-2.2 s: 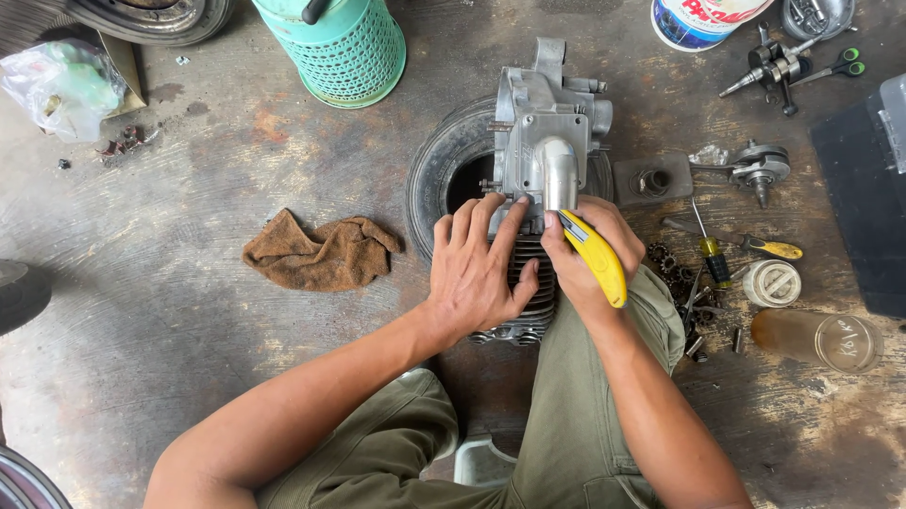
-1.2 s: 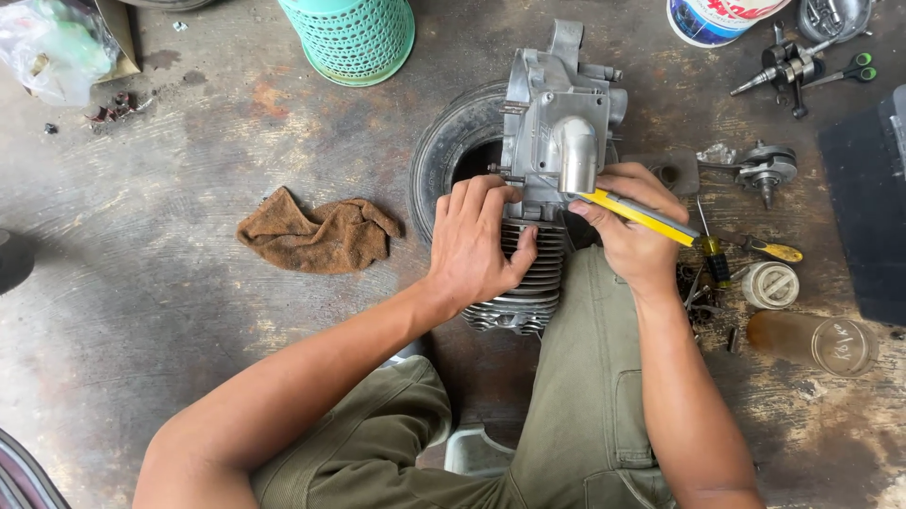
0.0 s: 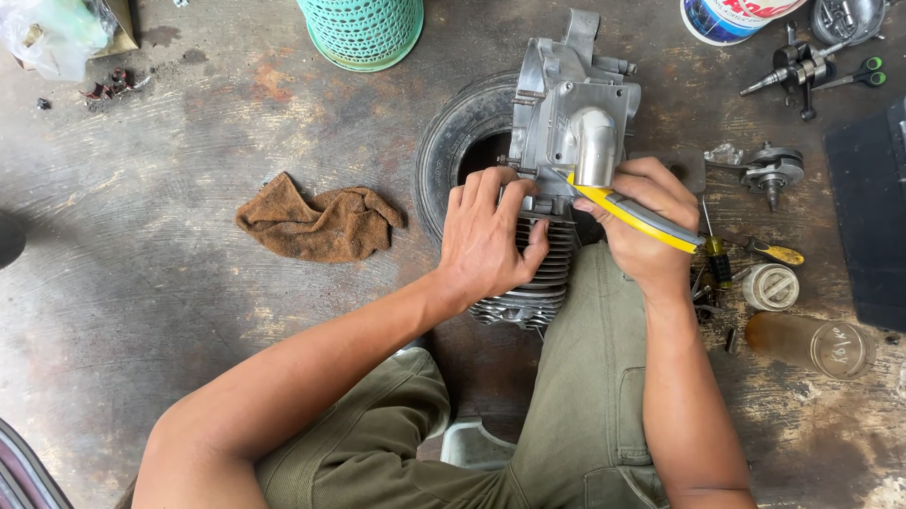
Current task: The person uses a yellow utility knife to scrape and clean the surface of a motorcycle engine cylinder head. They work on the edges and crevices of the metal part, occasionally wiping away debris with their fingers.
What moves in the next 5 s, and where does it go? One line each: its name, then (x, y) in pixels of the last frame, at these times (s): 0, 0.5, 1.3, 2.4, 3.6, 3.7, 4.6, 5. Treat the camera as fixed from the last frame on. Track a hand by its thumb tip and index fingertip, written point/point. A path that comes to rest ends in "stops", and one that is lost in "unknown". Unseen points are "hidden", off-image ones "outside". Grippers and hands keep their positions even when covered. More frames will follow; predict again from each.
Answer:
yellow utility knife: (637, 216) (635, 218) (651, 215) (642, 212) (666, 211) (675, 208) (700, 210) (699, 204)
left hand: (541, 226)/(534, 192) (545, 227)/(532, 193) (543, 230)/(535, 189) (546, 226)/(534, 190) (544, 224)/(543, 180) (544, 224)/(553, 179) (555, 230)/(559, 213) (611, 282)/(606, 272)
right hand: (574, 194)/(594, 187) (577, 188)/(596, 194) (581, 188)/(600, 184) (576, 186)/(596, 186) (592, 190)/(608, 179) (603, 190)/(614, 177) (647, 193)/(668, 182) (653, 185)/(670, 173)

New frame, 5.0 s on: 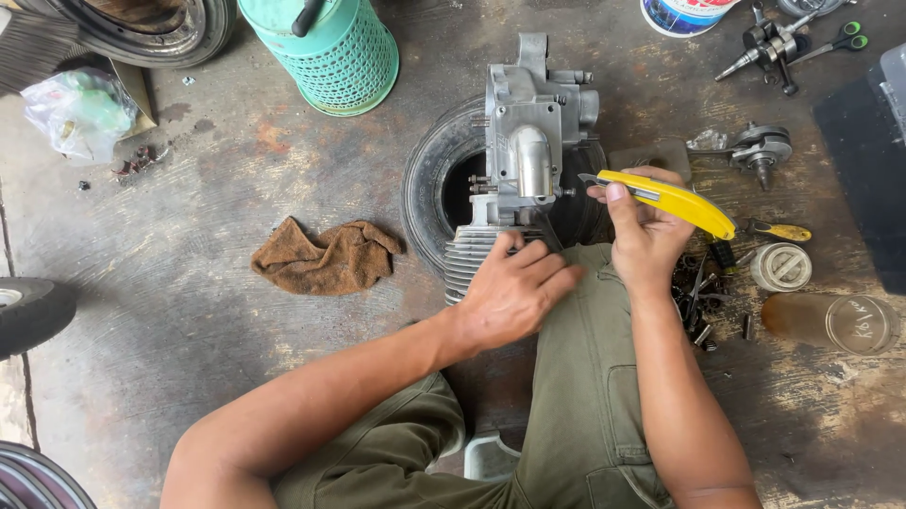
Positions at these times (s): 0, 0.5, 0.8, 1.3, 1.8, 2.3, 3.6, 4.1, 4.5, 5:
yellow utility knife: (662, 199) (616, 232) (613, 222) (609, 220) (605, 224) (610, 226) (597, 228) (607, 211) stops
left hand: (578, 283)/(576, 274) (538, 250)/(537, 210) (532, 251)/(528, 199) (531, 256)/(519, 199) (530, 254)/(518, 194) (529, 255)/(514, 191) (532, 262)/(497, 213) stops
right hand: (616, 188)/(632, 174) (564, 211)/(582, 199) (567, 203)/(581, 190) (559, 199)/(574, 190) (561, 203)/(570, 191) (568, 202)/(578, 192) (542, 215)/(556, 197) stops

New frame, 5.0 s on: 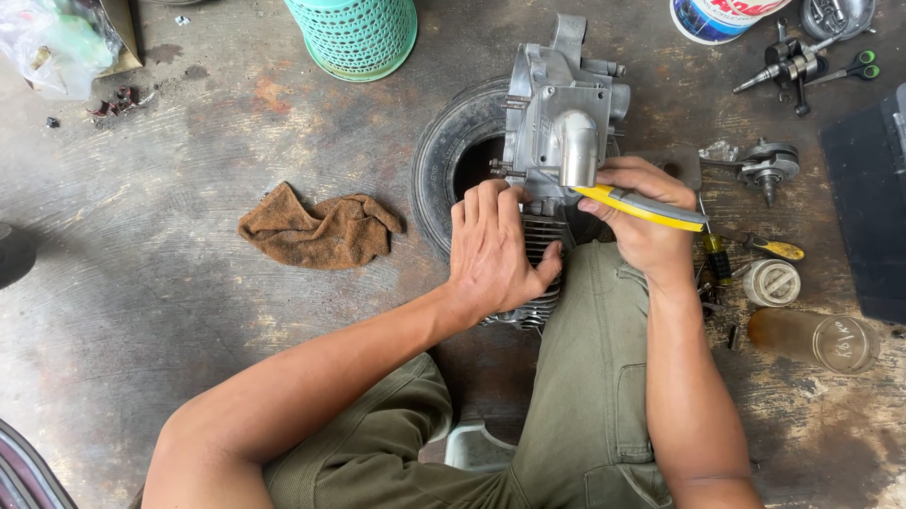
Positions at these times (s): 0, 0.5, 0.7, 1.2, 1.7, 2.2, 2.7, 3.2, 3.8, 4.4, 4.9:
yellow utility knife: (640, 206) (665, 194) (658, 221) (679, 212) (687, 199) (693, 203) (688, 205) (685, 213) (692, 208) (654, 222) (492, 213)
silver motorcycle engine with finned cylinder: (553, 178) (555, 177) (555, 177) (563, 175) (563, 175) (557, 174) (552, 169) (559, 173) (544, 158) stops
left hand: (555, 251)/(526, 199) (565, 239)/(539, 192) (582, 246)/(569, 211) (454, 187)/(440, 202) (420, 163)/(410, 149) (498, 169)/(496, 141) (505, 149)/(495, 172) (543, 211)/(566, 157) (521, 222)/(529, 192) (359, 194)/(342, 204) (513, 219)/(488, 213)
right hand: (577, 202)/(592, 183) (608, 200)/(613, 179) (610, 232)/(611, 213) (642, 221)/(634, 210) (636, 200)/(639, 192) (651, 193)/(647, 185) (647, 196)/(645, 187) (635, 204)/(640, 196) (644, 195)/(648, 188) (594, 230)/(589, 235) (517, 266)/(541, 207)

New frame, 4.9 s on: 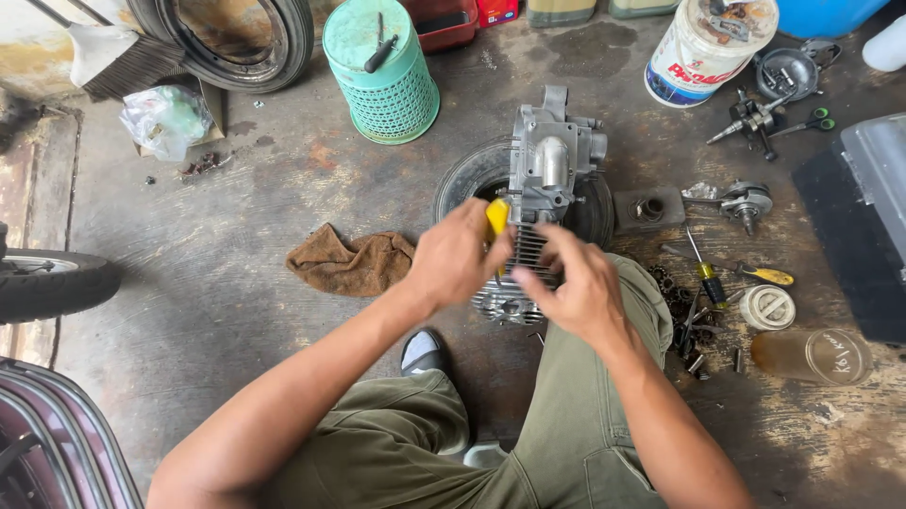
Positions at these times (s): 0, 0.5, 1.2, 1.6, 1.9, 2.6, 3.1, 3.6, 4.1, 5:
yellow utility knife: (497, 229) (473, 192) (471, 191) (459, 192) (455, 193) (445, 256) (507, 288) (613, 281) (598, 186) (599, 202)
left hand: (512, 231)/(495, 232) (486, 191)/(461, 200) (482, 193)/(460, 197) (473, 193)/(448, 198) (469, 194)/(447, 197) (454, 262)/(439, 245) (517, 290)/(503, 283) (492, 225)/(489, 219) (514, 196)/(501, 119) (520, 177)/(503, 106)
right hand: (519, 275)/(536, 228) (525, 215)/(548, 200) (527, 243)/(529, 243) (521, 198)/(546, 140) (522, 219)/(551, 163) (509, 282)/(514, 302) (490, 309)/(498, 316) (571, 268)/(571, 263) (567, 206)/(571, 142) (566, 213)/(560, 164)

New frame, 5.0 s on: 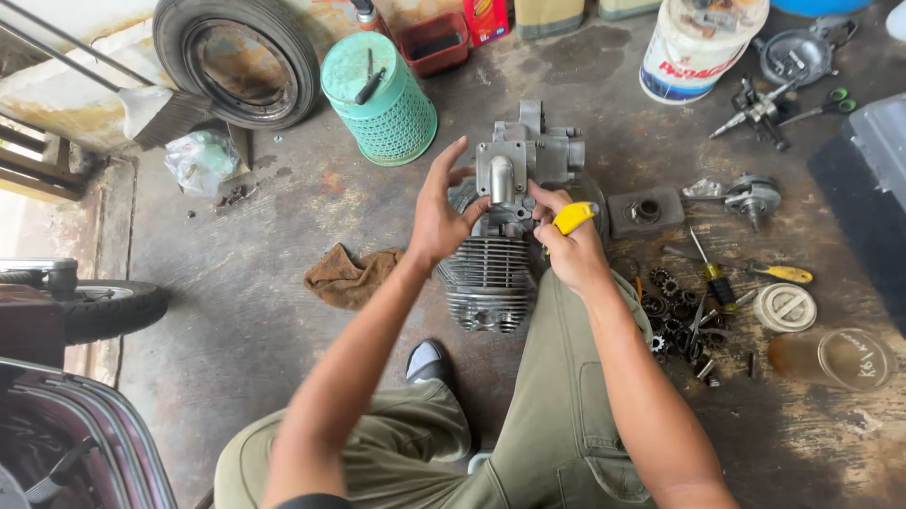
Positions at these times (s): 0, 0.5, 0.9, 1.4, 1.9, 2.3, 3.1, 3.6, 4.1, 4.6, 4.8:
yellow utility knife: (569, 222) (579, 215) (543, 227) (576, 161) (560, 135) (540, 138) (599, 206) (584, 212) (626, 239) (546, 253) (542, 252)
silver motorcycle engine with finned cylinder: (507, 211) (512, 212) (508, 208) (511, 208) (511, 221) (513, 232) (517, 217) stops
left hand: (490, 202)/(463, 140) (497, 197)/(483, 176) (449, 189)/(462, 190) (447, 190)/(457, 179) (467, 191)/(475, 172) (460, 189)/(476, 176) (454, 199)/(463, 192) (481, 212)/(490, 208) (490, 222)/(493, 211) (479, 215)/(490, 209) (481, 213)/(491, 208)
right hand: (538, 234)/(528, 188) (546, 220)/(531, 202) (566, 207)/(529, 168) (536, 170)/(547, 170) (522, 154)/(533, 143) (525, 153)/(540, 154) (580, 209)/(572, 199) (566, 225)/(563, 221) (608, 219)/(591, 209) (528, 231)/(534, 230) (520, 245)/(536, 231)

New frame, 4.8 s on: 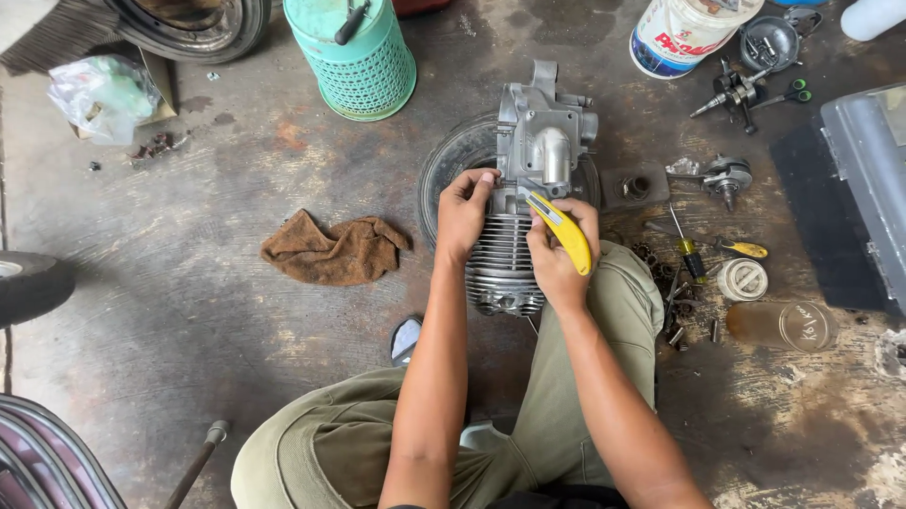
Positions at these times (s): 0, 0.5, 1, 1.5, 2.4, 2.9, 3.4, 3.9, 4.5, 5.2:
yellow utility knife: (561, 229) (542, 232) (539, 231) (539, 233) (539, 236) (551, 242) (587, 264) (489, 273) (486, 274) (558, 300)
left hand: (487, 180)/(498, 175) (499, 184)/(504, 180) (500, 184)/(505, 181) (500, 183)/(505, 180) (499, 184)/(507, 179) (513, 193)/(512, 181) (458, 162)/(468, 165) (396, 176)/(456, 208) (453, 209)/(450, 227) (490, 190)/(495, 181)
right hand: (536, 220)/(556, 207) (529, 218)/(533, 195) (525, 221)/(528, 194) (522, 220)/(523, 196) (527, 227)/(521, 201) (536, 231)/(533, 204) (566, 254)/(574, 233) (474, 266)/(481, 240) (468, 271)/(476, 243) (536, 294)/(543, 268)

